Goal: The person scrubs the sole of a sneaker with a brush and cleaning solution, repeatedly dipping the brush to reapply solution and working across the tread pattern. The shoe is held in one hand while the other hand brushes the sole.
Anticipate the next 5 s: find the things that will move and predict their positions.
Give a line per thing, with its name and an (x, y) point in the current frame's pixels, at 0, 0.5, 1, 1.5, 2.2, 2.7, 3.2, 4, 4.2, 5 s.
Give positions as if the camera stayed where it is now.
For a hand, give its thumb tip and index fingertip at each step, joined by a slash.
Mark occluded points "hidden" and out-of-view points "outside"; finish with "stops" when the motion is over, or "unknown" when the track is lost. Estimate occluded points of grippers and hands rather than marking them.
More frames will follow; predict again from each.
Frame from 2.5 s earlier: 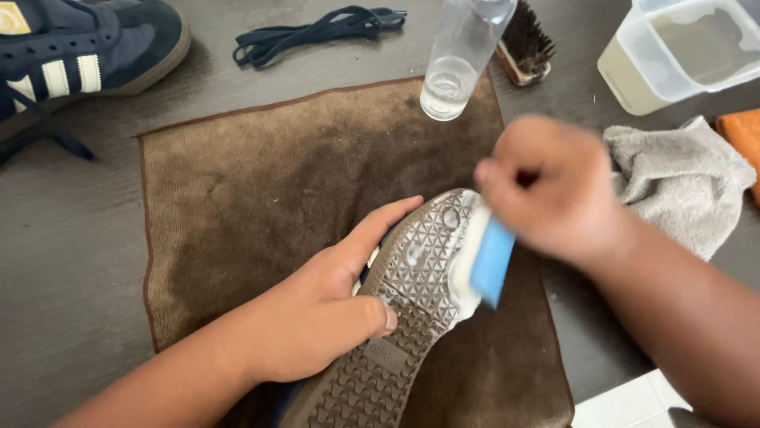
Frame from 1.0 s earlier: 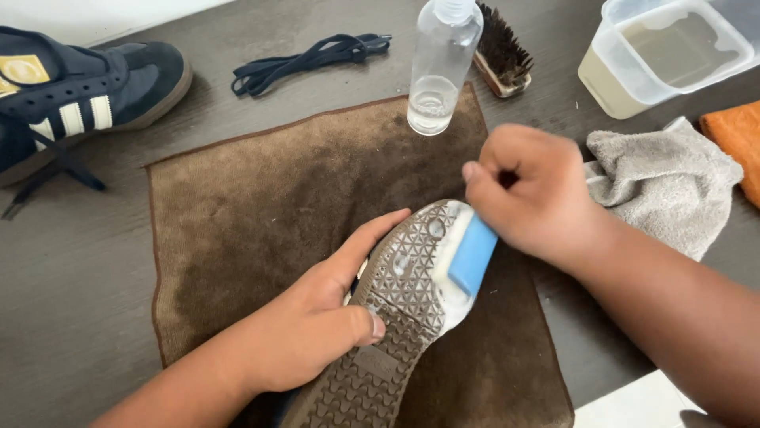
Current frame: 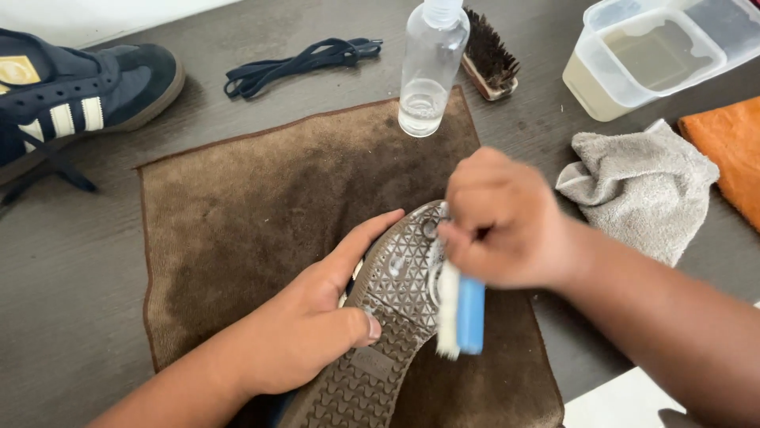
navy sneaker with brown rubber sole: (380, 333) (377, 328) (364, 297) (368, 289) (371, 291) (367, 290) (367, 288) (372, 300) (378, 293) (377, 290)
blue scrub brush with red handle: (464, 303) (466, 277) (439, 218) (422, 180) (429, 174) (430, 170) (423, 234) (411, 262) (421, 169) (416, 172)
left hand: (368, 327)/(404, 219) (365, 323)/(403, 219) (339, 291)/(364, 195) (341, 293)/(354, 193) (345, 291)/(355, 193) (336, 289)/(351, 196) (334, 291)/(350, 196) (351, 289)/(351, 194) (358, 290)/(351, 189) (369, 292)/(350, 185)
right hand: (439, 215)/(480, 234) (464, 214)/(503, 221) (461, 242)/(435, 184) (444, 212)/(429, 158) (451, 212)/(439, 156) (451, 199)/(439, 166) (448, 247)/(428, 193) (441, 270)/(416, 214) (441, 208)/(433, 151) (439, 208)/(430, 155)

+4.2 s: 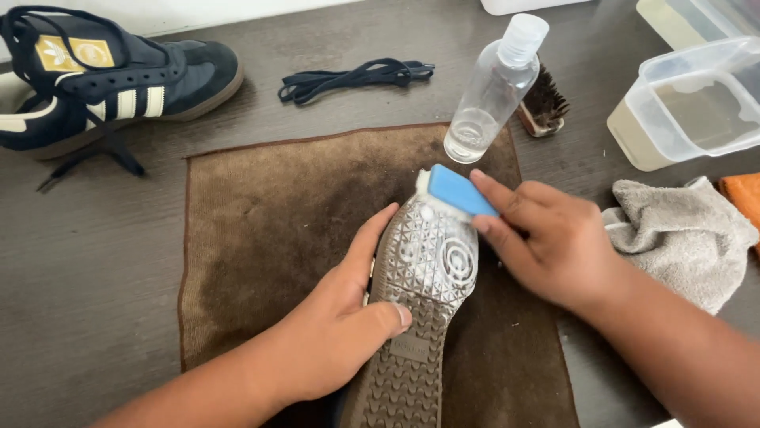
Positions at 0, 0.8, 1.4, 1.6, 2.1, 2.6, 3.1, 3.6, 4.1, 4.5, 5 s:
blue scrub brush with red handle: (464, 195) (462, 198) (468, 265) (449, 261) (472, 283) (476, 216) (459, 245) (452, 251) (469, 259) (467, 268) (476, 222)
left hand: (398, 308)/(396, 206) (416, 314)/(397, 202) (409, 318)/(398, 205) (395, 315)/(396, 206) (384, 310)/(394, 209) stops
right hand: (479, 236)/(479, 180) (480, 236)/(479, 183) (491, 284)/(477, 230) (477, 279)/(471, 226) (495, 295)/(474, 242) (498, 251)/(488, 197) (486, 263)/(474, 209) (481, 268)/(469, 210) (493, 276)/(476, 224) (493, 284)/(475, 230) (495, 255)/(487, 201)

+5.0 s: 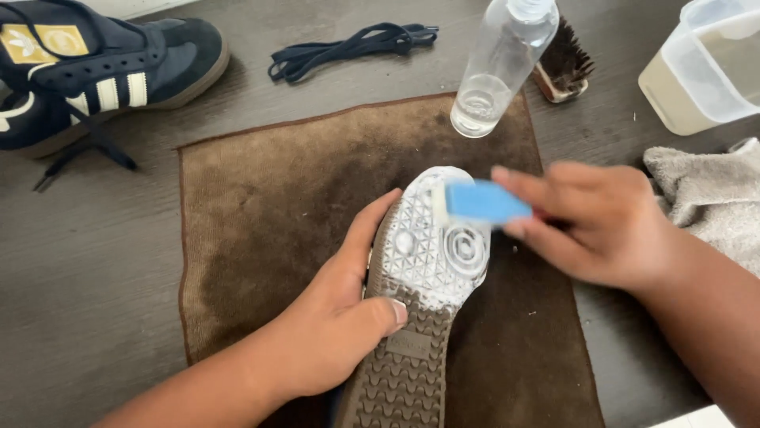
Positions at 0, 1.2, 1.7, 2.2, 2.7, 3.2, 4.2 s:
blue scrub brush with red handle: (488, 203) (497, 200) (485, 181) (462, 202) (470, 259) (488, 209) (468, 282)
right hand: (510, 238)/(500, 179) (521, 230)/(508, 177) (506, 209)/(500, 157) (486, 230)/(480, 170) (498, 274)/(479, 216) (507, 241)/(498, 185) (501, 291)/(476, 232)

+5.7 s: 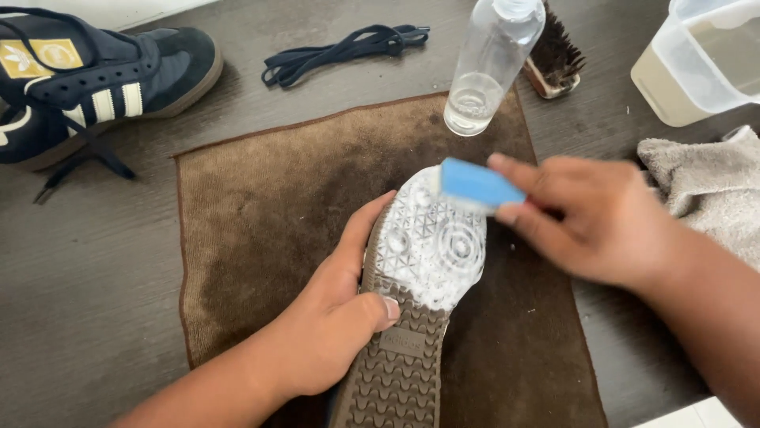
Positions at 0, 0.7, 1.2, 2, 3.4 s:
blue scrub brush with red handle: (483, 188) (502, 198) (480, 188) (487, 187) (508, 184)
right hand: (510, 217)/(498, 161) (524, 229)/(506, 177) (504, 215)/(495, 159) (513, 210)/(503, 162) (528, 207)/(518, 160)

